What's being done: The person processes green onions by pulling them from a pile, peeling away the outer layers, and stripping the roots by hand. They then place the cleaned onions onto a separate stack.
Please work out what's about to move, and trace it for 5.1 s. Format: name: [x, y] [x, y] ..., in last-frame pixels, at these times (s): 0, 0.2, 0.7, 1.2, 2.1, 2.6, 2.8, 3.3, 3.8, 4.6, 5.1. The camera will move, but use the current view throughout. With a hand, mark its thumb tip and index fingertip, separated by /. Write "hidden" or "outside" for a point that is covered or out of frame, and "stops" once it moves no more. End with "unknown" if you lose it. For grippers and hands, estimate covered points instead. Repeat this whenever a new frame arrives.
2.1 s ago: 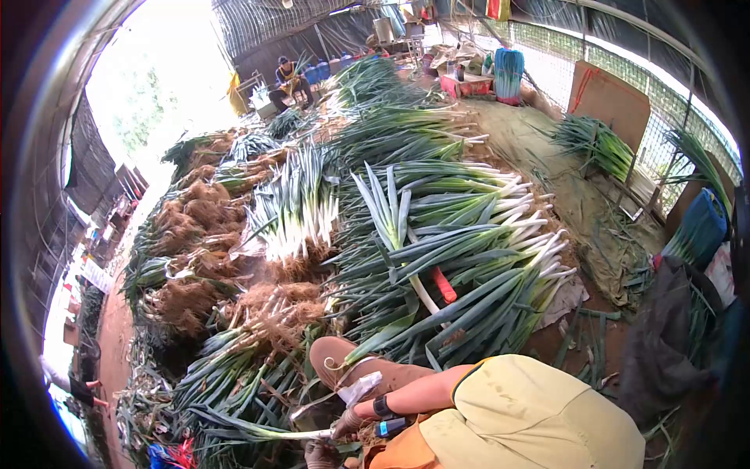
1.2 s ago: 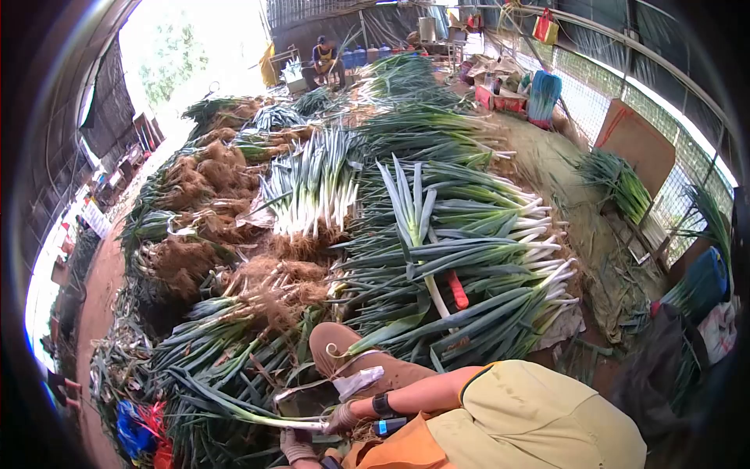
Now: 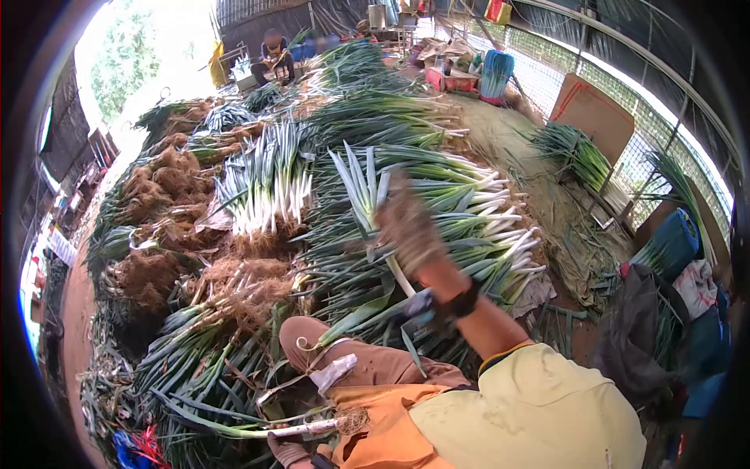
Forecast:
thick green onion: [248, 433] [250, 435] [256, 438] [252, 438] [247, 433] [251, 435] [244, 433] [258, 423] [247, 410] [187, 463] outside
left hand: [267, 434]/[271, 426] [267, 435]/[271, 427] [268, 437]/[271, 430] [277, 442]/[270, 431] [271, 437]/[273, 423] [275, 430]/[277, 420] [268, 428]/[270, 423] [290, 428]/[290, 422] [310, 425]/[317, 424] [153, 452]/[151, 443] outside
right hand: [377, 222]/[376, 215] [408, 179]/[407, 165] [313, 352]/[309, 342] [311, 435]/[299, 428] [314, 436]/[308, 431] [321, 261]/[324, 256] [397, 127]/[401, 127] [329, 437]/[322, 430] [311, 421]/[301, 413] [271, 442]/[273, 449] [348, 416]/[353, 413]

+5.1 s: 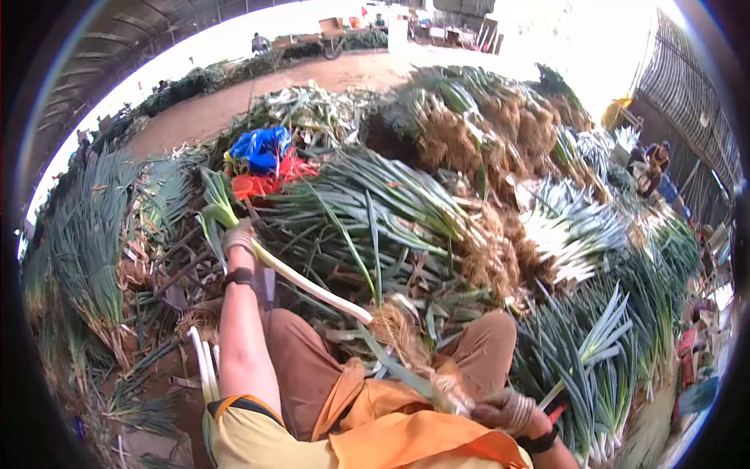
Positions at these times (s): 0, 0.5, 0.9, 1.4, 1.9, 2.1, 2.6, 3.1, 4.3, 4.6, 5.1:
thick green onion: [260, 252] [339, 276] [347, 285] [276, 258] [305, 281] [322, 281] [348, 280] [339, 253] [320, 285] [436, 192] hidden
left hand: [254, 214]/[252, 222] [347, 244]/[338, 241] [354, 249]/[349, 247] [267, 212]/[264, 214] [296, 246]/[295, 248] [317, 253]/[318, 254] [346, 254]/[342, 254] [313, 211]/[325, 209] [299, 252]/[300, 247] [491, 188]/[481, 161] [389, 335]/[386, 331]
right hand: [472, 410]/[470, 412] [364, 326]/[366, 318] [377, 337]/[382, 335] [449, 386]/[450, 383] [383, 357]/[384, 347] [383, 372]/[384, 364] [400, 367]/[403, 358] [417, 362]/[418, 341] [424, 386]/[418, 355] [447, 333]/[442, 328] [470, 256]/[475, 247]

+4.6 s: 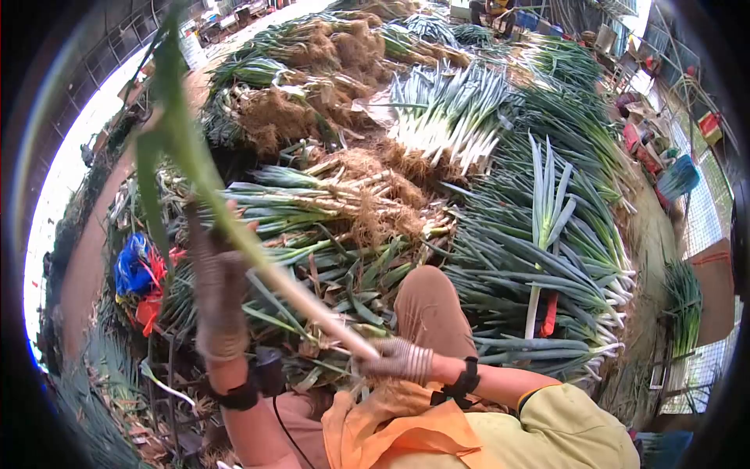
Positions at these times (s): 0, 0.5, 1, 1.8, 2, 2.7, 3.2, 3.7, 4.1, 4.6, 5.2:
green onion with bent leaves: hidden hidden [290, 290] [271, 337] [290, 339] [259, 356] [254, 361] [257, 347] [256, 360] [256, 335] [254, 357]
left hand: [235, 246]/[214, 204] [334, 364]/[330, 359] [306, 341]/[308, 338] [269, 337]/[281, 337] [289, 348]/[302, 349] [234, 356]/[246, 350] [224, 369]/[239, 362] [298, 361]/[295, 354] [245, 366]/[248, 365] [275, 383]/[253, 368] [336, 415]/[337, 411]
right hand: [362, 367]/[356, 361] [350, 229]/[350, 215] [301, 295]/[307, 288] [335, 380]/[331, 372] [351, 385]/[353, 378] [346, 389]/[336, 379] [343, 383]/[334, 370] [323, 382]/[313, 369] [332, 380]/[323, 369] [322, 375]/[312, 360] [324, 388]/[312, 377]

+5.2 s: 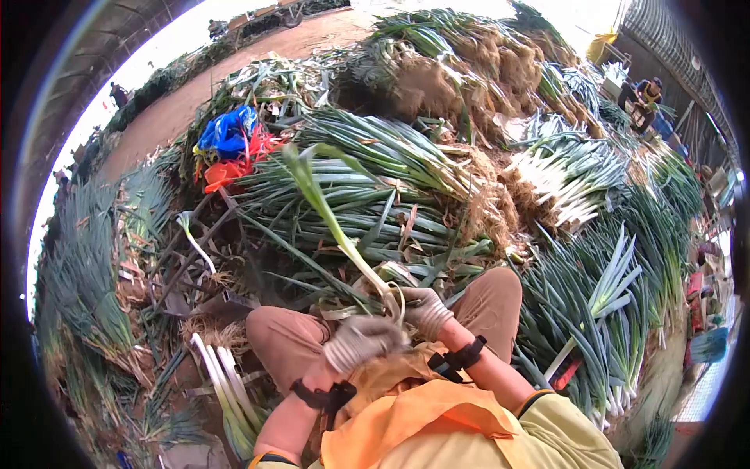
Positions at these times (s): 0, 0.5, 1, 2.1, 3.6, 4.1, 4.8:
green onion with bent leaves: [349, 249] [352, 251] [303, 249] [232, 239] [255, 274] [282, 275] [256, 258]
thin green onion: hidden hidden [339, 248] [339, 248] [350, 258] [315, 266] [299, 250]
left hand: [389, 340]/[395, 335] [360, 289]/[361, 289] [285, 217]/[300, 203] [199, 207]/[207, 212] [234, 247]/[237, 246] [278, 253]/[279, 243] [261, 204]/[261, 207]
right hand: [390, 312]/[384, 297] [393, 310]/[382, 298] [365, 280]/[350, 271] [325, 291]/[327, 254] [360, 277]/[365, 274] [328, 283]/[330, 276] [342, 271]/[340, 269]

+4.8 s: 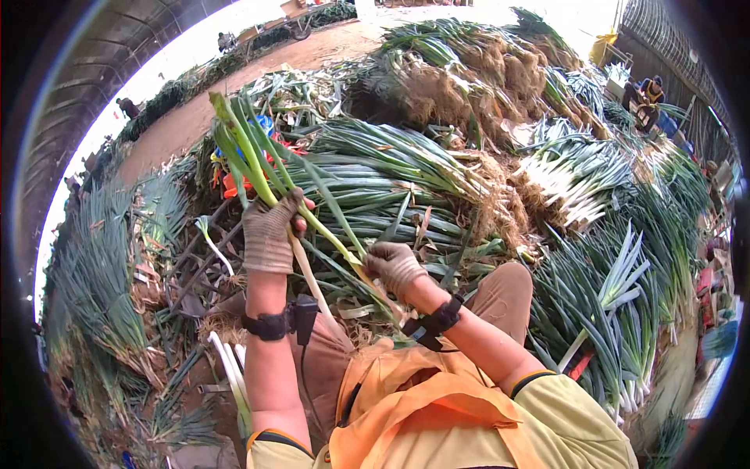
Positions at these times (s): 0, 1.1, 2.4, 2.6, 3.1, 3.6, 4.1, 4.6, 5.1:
green onion with bent leaves: [291, 238] [335, 247] [323, 246] [330, 253] [347, 259] [324, 250] [285, 249] [341, 250] [327, 246]
thin green onion: [328, 234] [356, 242] [347, 246] [353, 250] [363, 248] [345, 240] [294, 243] [351, 240] [335, 241]
left hand: [297, 189]/[296, 193] [338, 202]/[337, 205] [317, 198]/[313, 205] [328, 203]/[322, 208] [353, 215]/[349, 214] [308, 208]/[308, 210] [259, 211]/[264, 208] [325, 211]/[328, 204] [304, 209]/[314, 201]
right hand: [365, 259]/[363, 258] [392, 300]/[392, 300] [389, 318]/[380, 303] [388, 311]/[384, 304] [390, 304]/[388, 303] [416, 287]/[407, 281] [501, 322]/[496, 310] [395, 310]/[390, 303] [420, 313]/[419, 315]

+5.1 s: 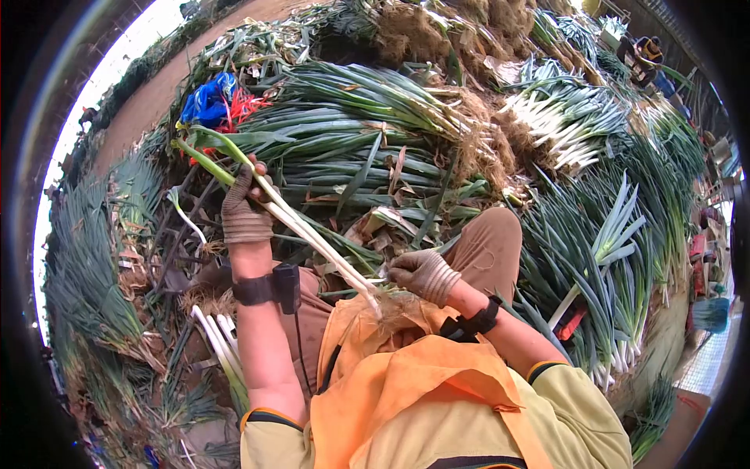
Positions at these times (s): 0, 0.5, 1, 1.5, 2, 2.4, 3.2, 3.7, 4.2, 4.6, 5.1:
green onion with bent leaves: [272, 208] [282, 210] [268, 205] [231, 214] [273, 224] [243, 224] [152, 149] [203, 205] [116, 149] [184, 217] [183, 212]
thin green onion: [279, 200] [290, 199] [275, 198] [239, 209] [273, 232] [248, 224] [153, 145] [204, 202] [119, 147] [195, 212] [190, 209]
left hand: [241, 170]/[252, 159] [255, 168]/[265, 159] [237, 164]/[246, 157] [193, 178]/[198, 175] [234, 188]/[254, 176] [219, 201]/[221, 202] [155, 151]/[169, 147] [219, 213]/[219, 214] [128, 161]/[128, 159] [199, 208]/[200, 215] [196, 219]/[198, 224]
right hand: [389, 273]/[389, 273] [370, 261]/[371, 258] [385, 285]/[372, 259] [463, 273]/[457, 264] [380, 281]/[385, 273] [456, 326]/[447, 321] [187, 195]/[192, 197] [250, 230]/[254, 233] [343, 227]/[345, 231] [394, 195]/[396, 195] [453, 122]/[463, 114]

